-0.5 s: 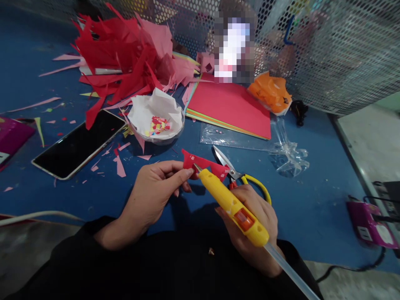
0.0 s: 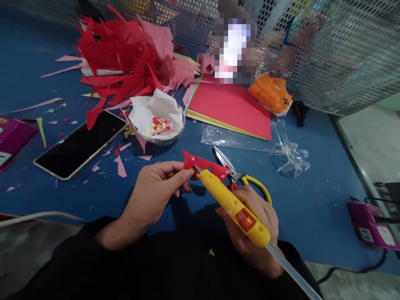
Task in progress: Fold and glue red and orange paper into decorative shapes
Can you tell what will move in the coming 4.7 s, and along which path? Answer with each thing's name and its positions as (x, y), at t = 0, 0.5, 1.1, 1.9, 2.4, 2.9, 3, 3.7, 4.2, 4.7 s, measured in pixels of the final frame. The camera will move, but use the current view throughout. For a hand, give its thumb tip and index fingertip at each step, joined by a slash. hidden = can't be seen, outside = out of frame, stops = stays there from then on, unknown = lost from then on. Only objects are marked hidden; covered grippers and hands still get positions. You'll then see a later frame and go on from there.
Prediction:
yellow hot glue gun: (235, 208) (236, 208) (237, 208) (241, 200) (275, 168) (295, 149) (295, 150) (301, 157) stops
red paper cutout with pink squares: (206, 164) (205, 164) (206, 164) (202, 167) (203, 167) (205, 170) (206, 171) (208, 177) stops
left hand: (197, 171)/(196, 173) (196, 171)/(195, 173) (197, 170)/(196, 173) (197, 174)/(197, 179) (195, 170)/(192, 174) (197, 171)/(193, 177) (197, 171)/(193, 178) (193, 176)/(195, 184) stops
right hand: (221, 203)/(225, 207) (220, 203)/(226, 207) (221, 204)/(227, 208) (229, 198)/(232, 197) (272, 179)/(269, 168) (300, 160)/(297, 153) (304, 160)/(304, 151) (222, 131)/(223, 135) stops

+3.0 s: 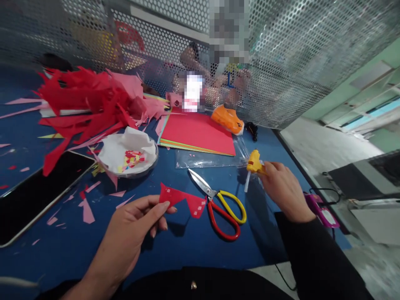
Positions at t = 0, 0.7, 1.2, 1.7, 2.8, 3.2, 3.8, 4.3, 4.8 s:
left hand: (174, 200)/(171, 208) (171, 206)/(174, 213) (170, 205)/(174, 214) (170, 206)/(174, 215) (176, 204)/(177, 207) (184, 206)/(180, 203) (185, 210)/(186, 208) (187, 211)/(187, 209) (185, 212)/(183, 211)
right hand: (262, 170)/(261, 163) (196, 155)/(198, 158) (197, 154)/(198, 158) (195, 154)/(198, 160) (196, 199)/(197, 206) (196, 207)/(195, 210) (198, 203)/(196, 206) (191, 207)/(189, 212) (189, 209)/(189, 217)

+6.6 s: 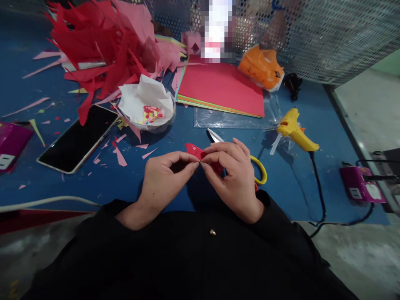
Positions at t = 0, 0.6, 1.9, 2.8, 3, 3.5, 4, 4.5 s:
right hand: (204, 160)/(202, 163) (210, 157)/(210, 163) (205, 158)/(203, 162) (203, 160)/(204, 163) (209, 156)/(210, 148) (207, 161)/(207, 152) stops

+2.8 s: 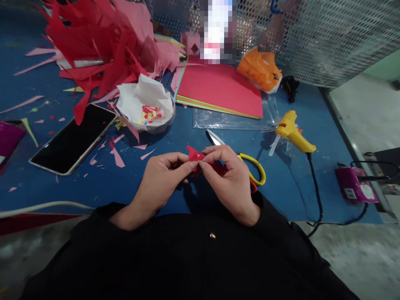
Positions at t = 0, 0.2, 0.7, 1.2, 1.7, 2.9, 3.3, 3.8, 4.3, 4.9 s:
red paper cutout with pink squares: (198, 157) (199, 159) (197, 160) (198, 161) (198, 161) (197, 160) (200, 159) (207, 158) (203, 150) (202, 149)
left hand: (202, 162)/(199, 166) (201, 161)/(199, 163) (203, 163)/(198, 166) (201, 162)/(198, 166) (201, 163)/(197, 166) (205, 162)/(196, 169) (202, 157)/(198, 167) (199, 159)/(196, 165) (193, 153)/(191, 159) (193, 154)/(191, 159)
right hand: (203, 161)/(204, 164) (209, 157)/(210, 150) (207, 162)/(207, 154) (207, 162)/(206, 153) (208, 162)/(207, 153) (207, 162)/(206, 154) (209, 161)/(209, 152) (242, 145)/(243, 135) (290, 134)/(286, 131) (293, 134)/(298, 128)

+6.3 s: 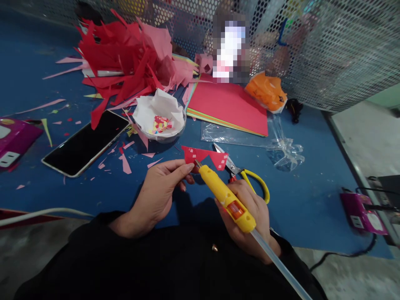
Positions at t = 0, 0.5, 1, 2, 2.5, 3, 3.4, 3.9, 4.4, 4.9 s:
yellow hot glue gun: (227, 198) (228, 198) (229, 198) (229, 199) (229, 199) (228, 197) (260, 191) (301, 136) (296, 143) (296, 150)
right hand: (222, 199)/(221, 197) (222, 198)/(223, 198) (222, 198)/(224, 199) (222, 199)/(224, 200) (223, 198)/(224, 200) (225, 197)/(226, 197) (241, 192)/(239, 187) (296, 151)/(297, 140) (303, 153)/(303, 144) (223, 123)/(220, 127)

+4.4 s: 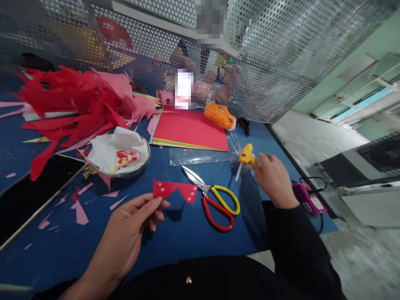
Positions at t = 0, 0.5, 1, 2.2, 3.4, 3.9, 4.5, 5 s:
red paper cutout with pink squares: (175, 188) (171, 190) (172, 192) (173, 193) (175, 193) (188, 178) (202, 172) (198, 179)
left hand: (167, 198)/(166, 203) (161, 198)/(164, 207) (161, 200)/(164, 208) (162, 201)/(165, 208) (166, 200)/(167, 204) (190, 190)/(187, 191) (186, 181)/(178, 181) (190, 190)/(194, 190)
right hand: (256, 163)/(255, 155) (189, 148)/(188, 152) (186, 150)/(189, 155) (185, 150)/(187, 154) (192, 172)/(191, 175) (203, 187)/(200, 191) (215, 182)/(215, 187) (213, 188)/(211, 193)

